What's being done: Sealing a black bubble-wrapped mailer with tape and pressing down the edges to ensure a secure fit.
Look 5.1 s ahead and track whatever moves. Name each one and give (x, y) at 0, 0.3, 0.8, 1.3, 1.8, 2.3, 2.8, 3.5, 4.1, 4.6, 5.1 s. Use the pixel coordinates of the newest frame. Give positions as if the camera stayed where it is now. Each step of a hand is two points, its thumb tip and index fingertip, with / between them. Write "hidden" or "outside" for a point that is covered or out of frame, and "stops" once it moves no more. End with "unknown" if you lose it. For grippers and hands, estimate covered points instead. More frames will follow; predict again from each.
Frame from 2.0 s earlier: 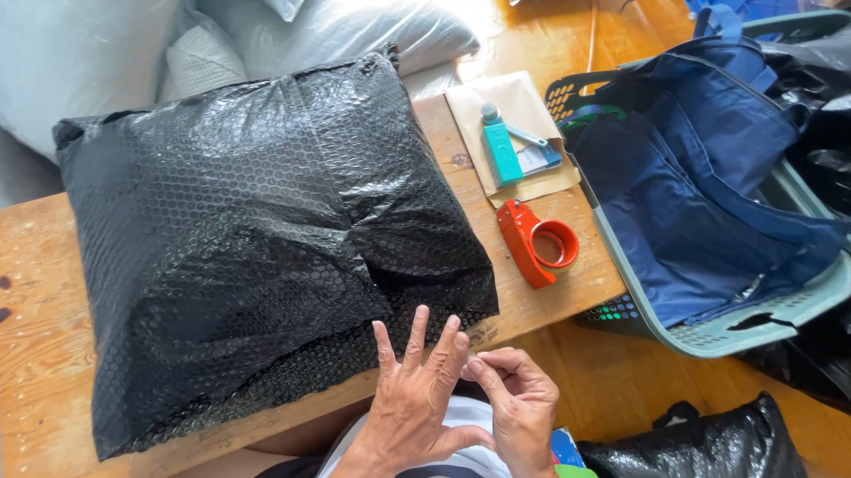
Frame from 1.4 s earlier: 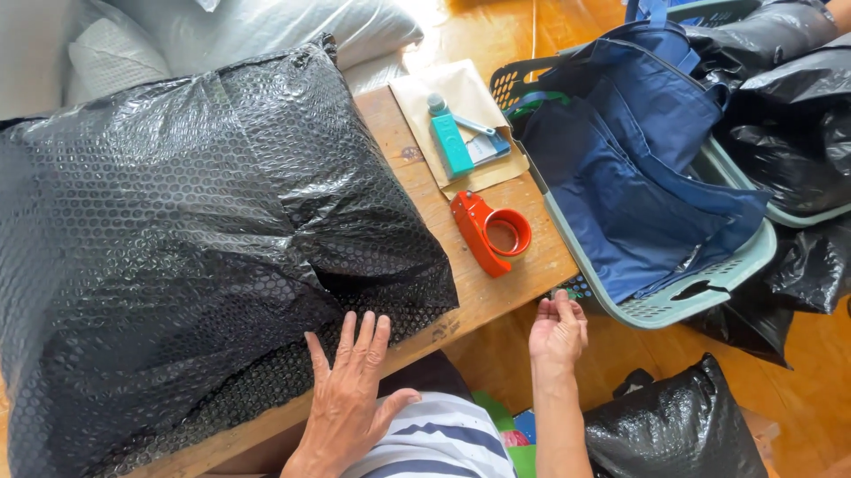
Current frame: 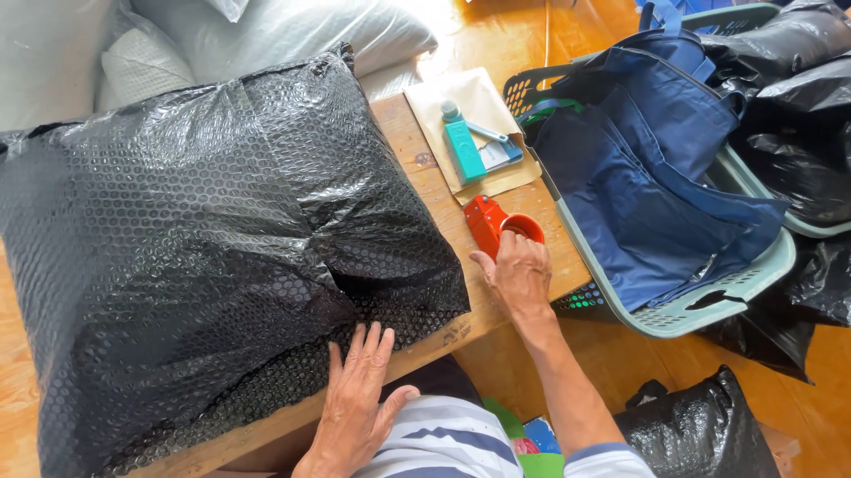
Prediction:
red tape dispenser: (500, 230) (504, 283) (422, 400) (409, 415) (412, 420) (412, 421) (413, 413) (439, 387) (484, 234) stops
left hand: (415, 390)/(388, 331) (389, 369)/(395, 334) (354, 351)/(363, 322) (350, 358)/(351, 334) (330, 354)/(345, 329) (300, 359)/(369, 345) (382, 383)/(331, 321) (416, 414)/(411, 349) (346, 410)/(354, 312) (360, 411)/(361, 318) (397, 453)/(378, 332)
right hand: (470, 259)/(506, 251) (500, 295)/(497, 293) (431, 420)/(425, 408) (406, 449)/(412, 427) (404, 454)/(410, 435) (407, 456)/(413, 437) (403, 444)/(403, 426) (431, 404)/(421, 392) (462, 255)/(492, 242) (414, 348)/(410, 336) (424, 357)/(427, 352)

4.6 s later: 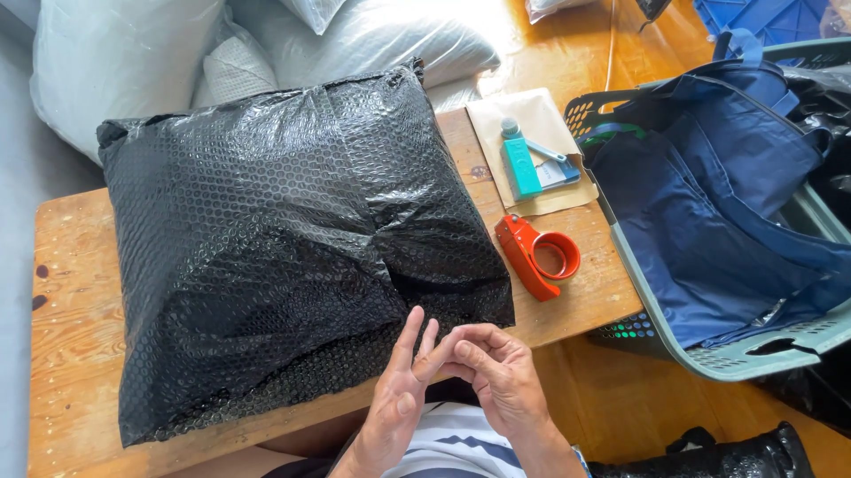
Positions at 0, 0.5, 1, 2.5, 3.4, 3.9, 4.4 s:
left hand: (411, 397)/(414, 312) (445, 441)/(431, 326) (484, 434)/(441, 322) (417, 381)/(385, 316) (408, 378)/(379, 318) (404, 382)/(378, 324) (413, 385)/(397, 333)
right hand: (459, 349)/(456, 337) (467, 358)/(471, 354) (523, 347)/(532, 344) (664, 288)/(662, 278) (662, 294)/(662, 286) (600, 321)/(601, 317) (670, 315)/(665, 308)

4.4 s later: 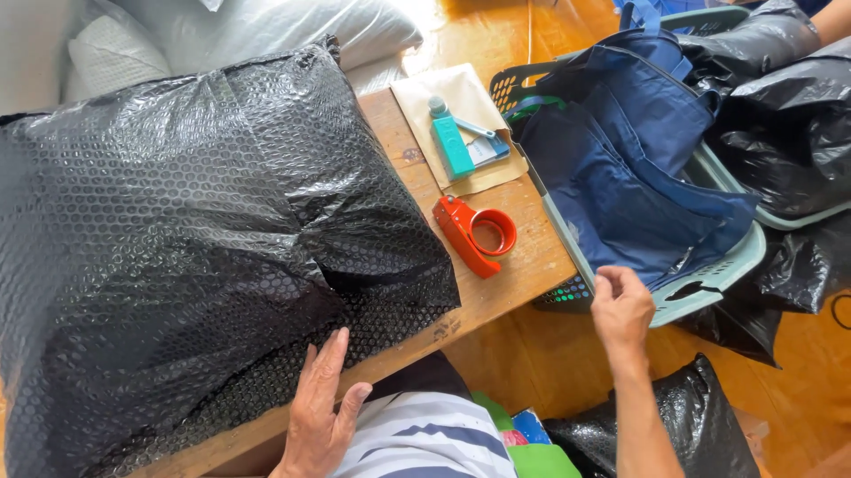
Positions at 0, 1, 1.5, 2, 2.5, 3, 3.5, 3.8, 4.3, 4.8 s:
left hand: (364, 387)/(341, 336) (344, 388)/(316, 341) (349, 409)/(316, 364) (367, 428)/(333, 381) (376, 444)/(345, 393) (380, 449)/(353, 400) (370, 435)/(338, 390) (290, 382)/(259, 348) (329, 310)/(303, 283) (322, 308)/(306, 280)
right hand: (602, 278)/(597, 273) (588, 254)/(583, 250) (584, 266)/(582, 247) (593, 255)/(588, 242) (610, 270)/(604, 260) (617, 266)/(607, 271) (558, 328)/(558, 340) (424, 400)/(431, 404) (446, 358)/(447, 379) (464, 340)/(465, 365)

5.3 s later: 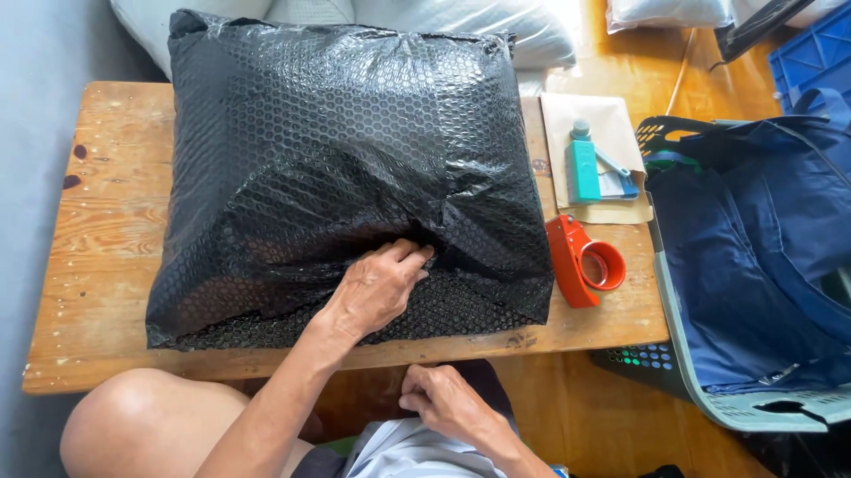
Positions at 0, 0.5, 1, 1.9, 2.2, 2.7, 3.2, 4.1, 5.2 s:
red tape dispenser: (582, 260) (582, 260) (582, 260) (582, 260) (582, 260) (582, 260) (583, 255) (618, 268) (618, 268)
left hand: (419, 272)/(428, 252) (400, 269)/(416, 256) (402, 271)/(423, 246) (430, 276)/(436, 283) (483, 264)/(485, 250) (480, 256)/(481, 255) (482, 261)/(484, 252) (478, 265)/(481, 248) (512, 288)/(527, 261)
right hand: (407, 400)/(412, 401) (415, 248)/(409, 243) (437, 270)/(438, 245) (465, 310)/(454, 298) (468, 310)/(454, 305) (526, 294)/(567, 285) (565, 273)/(588, 278) (501, 297)/(531, 305) (509, 304)/(515, 300)

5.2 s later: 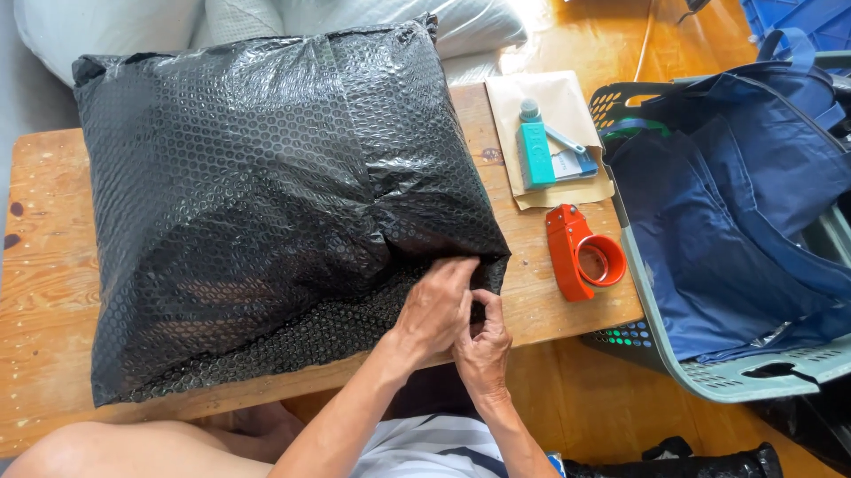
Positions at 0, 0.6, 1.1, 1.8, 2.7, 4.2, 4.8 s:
black bubble-wrapped mailer: (290, 208) (279, 204) (286, 206) (285, 205) (269, 196) (270, 204) (274, 212)
left hand: (462, 289)/(475, 259) (453, 258)/(459, 240) (457, 271)/(461, 242) (319, 247)/(338, 232) (313, 247)/(331, 228) (332, 260)/(344, 246) (332, 274)/(324, 286)
right hand: (460, 307)/(469, 301) (456, 315)/(451, 303) (454, 316)/(449, 308) (428, 308)/(442, 289) (336, 353)/(336, 320) (330, 328)/(338, 331) (350, 335)/(336, 339)

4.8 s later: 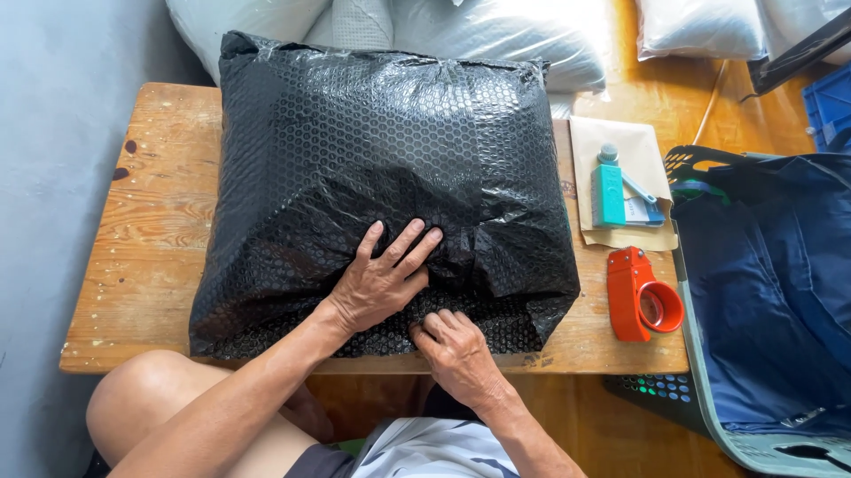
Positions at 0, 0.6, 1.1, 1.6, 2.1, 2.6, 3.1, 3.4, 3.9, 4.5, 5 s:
left hand: (427, 267)/(415, 276) (436, 263)/(428, 274) (452, 280)/(447, 284) (439, 275)/(442, 270) (441, 276)/(443, 277) (431, 278)/(439, 272) (424, 248)/(422, 262) (438, 326)/(415, 273) (417, 272)/(420, 265) (420, 254)/(422, 245) (424, 246)/(421, 244)
right hand: (429, 327)/(415, 329) (458, 314)/(462, 306) (452, 300)/(455, 272) (433, 338)/(433, 332) (446, 328)/(436, 329) (458, 322)/(436, 320) (465, 318)/(438, 314) (454, 301)/(439, 299) (452, 264)/(440, 266) (439, 241)/(441, 241) (424, 298)/(434, 282)

